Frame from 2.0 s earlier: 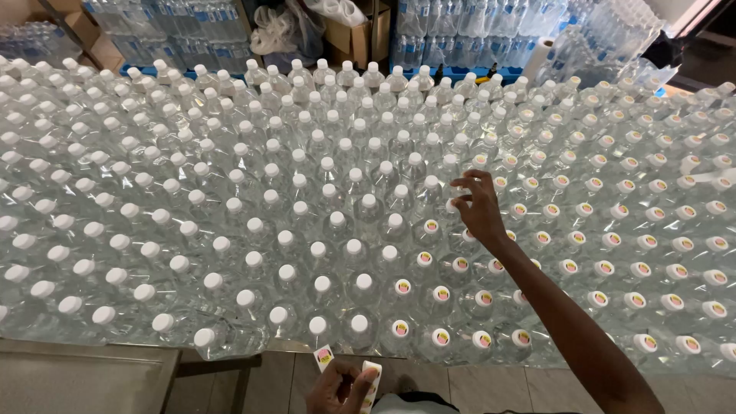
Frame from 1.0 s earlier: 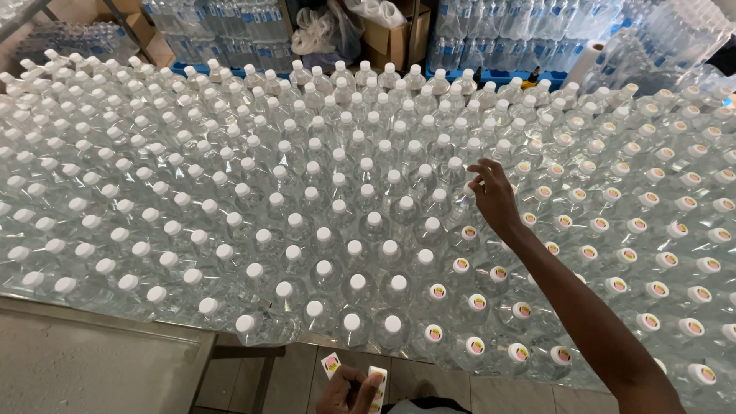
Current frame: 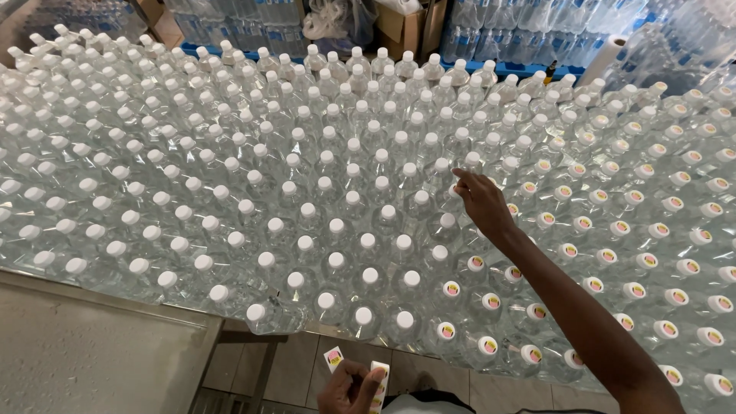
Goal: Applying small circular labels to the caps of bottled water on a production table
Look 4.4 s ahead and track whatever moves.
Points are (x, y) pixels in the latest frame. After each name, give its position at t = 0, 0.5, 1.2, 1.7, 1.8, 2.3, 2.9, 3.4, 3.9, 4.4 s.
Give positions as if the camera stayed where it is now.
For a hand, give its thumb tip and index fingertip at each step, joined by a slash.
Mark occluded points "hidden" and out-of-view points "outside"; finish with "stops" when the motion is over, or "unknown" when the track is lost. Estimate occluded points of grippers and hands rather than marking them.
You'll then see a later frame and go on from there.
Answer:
strip of round stickers: (378, 385) (381, 387) (382, 388) (381, 371) (388, 370) (373, 365) (398, 367) (405, 362) (413, 357) (418, 361)
left hand: (380, 365)/(370, 385) (383, 370)/(370, 390) (385, 370)/(373, 387) (382, 351)/(374, 368) (386, 349)/(380, 364) (350, 327)/(356, 345) (401, 369)/(402, 348) (413, 356)/(401, 366) (415, 357)/(412, 333) (423, 363)/(403, 376)
right hand: (459, 188)/(452, 172) (433, 190)/(435, 190) (416, 191)/(419, 182) (404, 372)/(408, 365) (407, 377)/(410, 371) outside (415, 364)/(410, 354) (423, 358)/(421, 355) (430, 360)/(435, 332) (433, 372)/(442, 324)

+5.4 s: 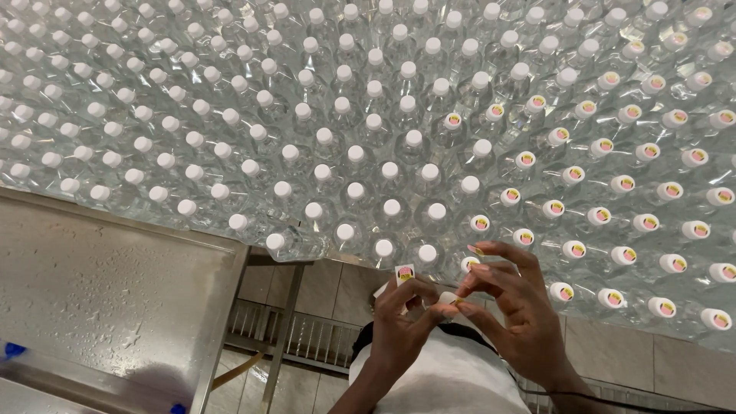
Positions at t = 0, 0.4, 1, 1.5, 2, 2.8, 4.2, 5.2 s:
strip of round stickers: (446, 301) (439, 300) (395, 305) (389, 302) (383, 302) (369, 303) (392, 297) (406, 289)
left hand: (453, 308)/(435, 309) (443, 301)/(433, 302) (424, 302)/(408, 310) (417, 297)/(405, 305) (410, 296)/(400, 303) (399, 296)/(390, 305) (417, 292)/(408, 301) (424, 286)/(422, 285)
right hand: (464, 306)/(473, 270) (454, 302)/(456, 273) (488, 144)/(501, 119) (485, 138)/(480, 118) (438, 134)/(441, 116) (416, 127)/(409, 104) (467, 167)/(471, 171) (472, 202)/(465, 196)

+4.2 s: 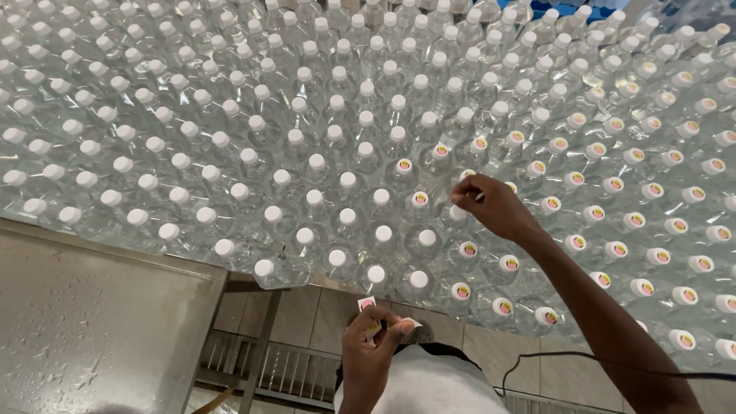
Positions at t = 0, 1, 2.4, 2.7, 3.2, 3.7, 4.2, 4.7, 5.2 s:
strip of round stickers: (384, 325) (399, 317) (450, 311) (467, 309) (449, 310) (457, 363) (455, 365) (445, 323) (450, 322)
left hand: (409, 320)/(400, 329) (417, 313)/(414, 313) (451, 312)/(452, 310) (466, 312)/(467, 320) (450, 319)/(456, 325) (459, 363)/(457, 382) (459, 365)/(463, 377) (447, 330)/(448, 332) (457, 335)/(436, 333)
right hand: (454, 197)/(457, 201) (460, 231)/(453, 225) (676, 203)/(668, 192) (502, 304)/(501, 289) (470, 312)/(458, 300) (470, 361)/(453, 357) (483, 362)/(464, 365) (502, 312)/(501, 307) (463, 334)/(469, 307)

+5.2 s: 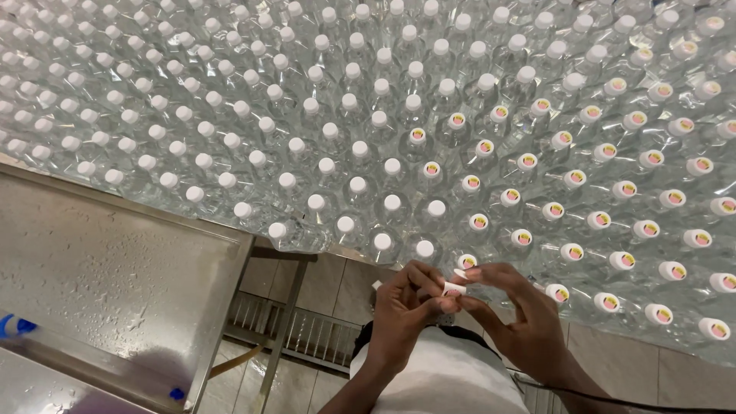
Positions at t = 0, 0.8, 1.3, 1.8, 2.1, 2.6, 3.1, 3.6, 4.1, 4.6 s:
strip of round stickers: (451, 290) (431, 289) (403, 290) (391, 276) (385, 285) (391, 292) (403, 316) (374, 329) (351, 315) (337, 304)
left hand: (456, 302)/(436, 300) (434, 292)/(432, 289) (414, 288)/(400, 290) (394, 280)/(395, 269) (387, 281)/(382, 284) (399, 301)/(399, 273) (407, 316)/(391, 319) (376, 327)/(362, 334) (351, 310)/(338, 319) (338, 302)/(325, 309)
right hand: (463, 303)/(471, 276) (442, 297)/(450, 275) (413, 297)/(425, 256) (401, 284)/(413, 253) (398, 296)/(410, 271) (408, 304)/(423, 278) (471, 299)/(493, 276) (428, 247)/(438, 220) (426, 244)/(420, 227) (431, 231)/(441, 204)

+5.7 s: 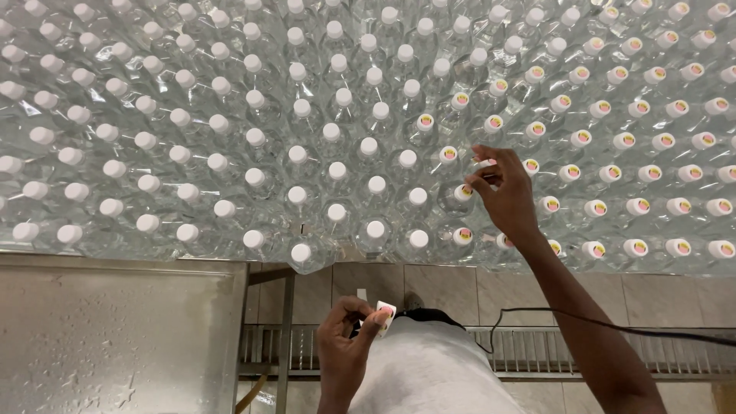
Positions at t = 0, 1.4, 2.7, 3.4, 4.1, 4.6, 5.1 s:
strip of round stickers: (384, 316) (373, 329) (372, 310) (392, 302) (403, 306) (408, 318) (415, 315)
left hand: (385, 312)/(373, 321) (374, 324)/(363, 335) (372, 305)/(364, 314) (396, 304)/(389, 295) (408, 309)/(394, 285) (406, 307)/(404, 310) (414, 314)/(413, 298)
right hand: (466, 179)/(473, 154) (416, 175)/(415, 159) (391, 275)/(382, 265) (403, 299)/(401, 296) (418, 305)/(418, 277) (425, 316)/(419, 292) (424, 313)/(419, 290)

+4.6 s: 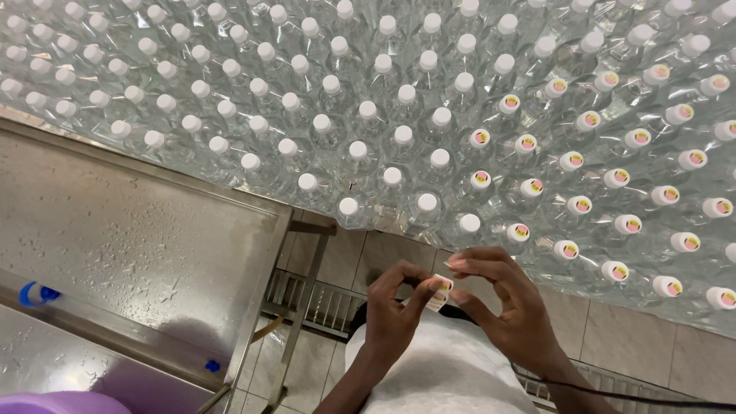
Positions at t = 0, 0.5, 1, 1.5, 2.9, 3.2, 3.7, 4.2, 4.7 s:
strip of round stickers: (439, 292) (447, 291) (443, 291) (442, 297) (430, 289) (430, 286) (425, 287) (408, 281) (385, 273)
left hand: (440, 280)/(436, 284) (446, 290)/(448, 275) (447, 295)/(444, 283) (444, 291)/(436, 292) (437, 282)/(425, 288) (435, 280)/(423, 288) (430, 280)/(418, 290) (412, 273)/(403, 284) (389, 265)/(380, 274)
right hand: (457, 294)/(458, 269) (458, 291)/(459, 267) (458, 294)/(459, 276) (453, 301)/(457, 273) (471, 219)/(472, 197) (471, 219)/(471, 198) (439, 201)/(444, 180) (426, 201)/(422, 189) (436, 173)/(443, 156)

